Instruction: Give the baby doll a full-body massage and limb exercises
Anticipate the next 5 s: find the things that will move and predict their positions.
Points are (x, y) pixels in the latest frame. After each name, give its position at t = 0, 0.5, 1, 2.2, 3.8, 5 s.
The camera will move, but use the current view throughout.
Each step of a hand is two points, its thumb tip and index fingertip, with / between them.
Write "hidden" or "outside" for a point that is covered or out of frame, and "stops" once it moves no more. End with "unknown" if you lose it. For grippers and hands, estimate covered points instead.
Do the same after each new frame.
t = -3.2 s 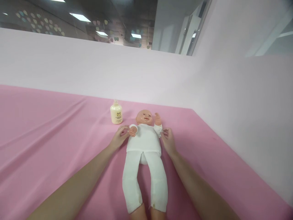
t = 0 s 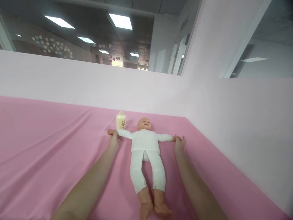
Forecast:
right hand: (176, 135)/(183, 135) (173, 139)/(175, 136) (164, 147)/(170, 140) (166, 175)/(167, 164) (173, 203)/(169, 185) (161, 219)/(163, 196)

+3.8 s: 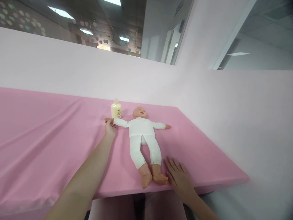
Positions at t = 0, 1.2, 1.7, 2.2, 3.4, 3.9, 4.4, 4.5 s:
right hand: (168, 172)/(164, 161) (159, 182)/(160, 167) (158, 177)/(162, 161) (169, 163)/(177, 153) (157, 126)/(154, 125) (167, 129)/(151, 131) unknown

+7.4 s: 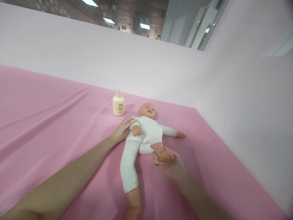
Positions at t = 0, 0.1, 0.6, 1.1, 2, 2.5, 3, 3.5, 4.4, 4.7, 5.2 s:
left hand: (132, 126)/(137, 121) (132, 127)/(137, 121) (132, 127)/(137, 121) (132, 127)/(137, 121) (127, 120)/(127, 117) (126, 117)/(126, 116) (127, 120)/(127, 118) (128, 121)/(128, 119) (133, 127)/(137, 121) (132, 127)/(137, 121) (130, 129)/(137, 123)
right hand: (163, 148)/(156, 153) (162, 146)/(158, 153) (162, 146)/(161, 153) (163, 147)/(160, 154) (168, 173)/(149, 173) (177, 208)/(146, 192) (175, 187)/(147, 180) (176, 162)/(164, 166) (160, 146)/(157, 151) stops

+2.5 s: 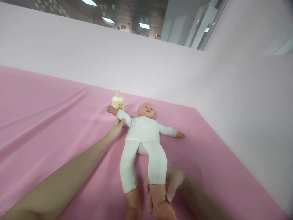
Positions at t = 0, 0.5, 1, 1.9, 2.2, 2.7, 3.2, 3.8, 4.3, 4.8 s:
left hand: (125, 118)/(125, 117) (127, 120)/(126, 118) (127, 121)/(127, 119) (133, 127)/(137, 121) (132, 128)/(137, 121) (129, 129)/(137, 123) (127, 127)/(137, 123) (129, 126)/(133, 125) (128, 125)/(129, 127) (131, 128)/(130, 129)
right hand: (177, 211)/(145, 194) (175, 189)/(146, 182) (176, 164)/(164, 167) (160, 147)/(157, 152) (160, 146)/(158, 150) (160, 146)/(157, 151) (159, 146)/(157, 152) (159, 151)/(152, 157) (163, 179)/(147, 177) (168, 141)/(159, 144)

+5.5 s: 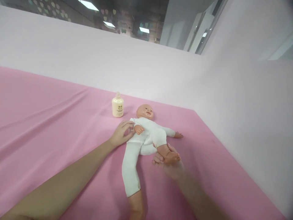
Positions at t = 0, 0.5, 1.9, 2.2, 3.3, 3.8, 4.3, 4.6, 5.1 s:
left hand: (134, 131)/(133, 130) (132, 130)/(131, 128) (132, 128)/(132, 120) (130, 127)/(133, 119) (128, 122)/(124, 114) (132, 127)/(134, 121) (131, 130)/(139, 124) stops
right hand: (166, 142)/(156, 147) (166, 177)/(153, 180) (162, 180)/(147, 186) (170, 178)/(151, 179) (170, 198)/(146, 185) unknown

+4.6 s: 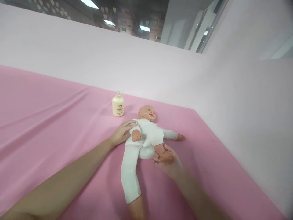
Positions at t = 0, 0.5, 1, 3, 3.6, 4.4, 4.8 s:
right hand: (163, 144)/(160, 151) (165, 147)/(154, 150) (175, 158)/(157, 163) unknown

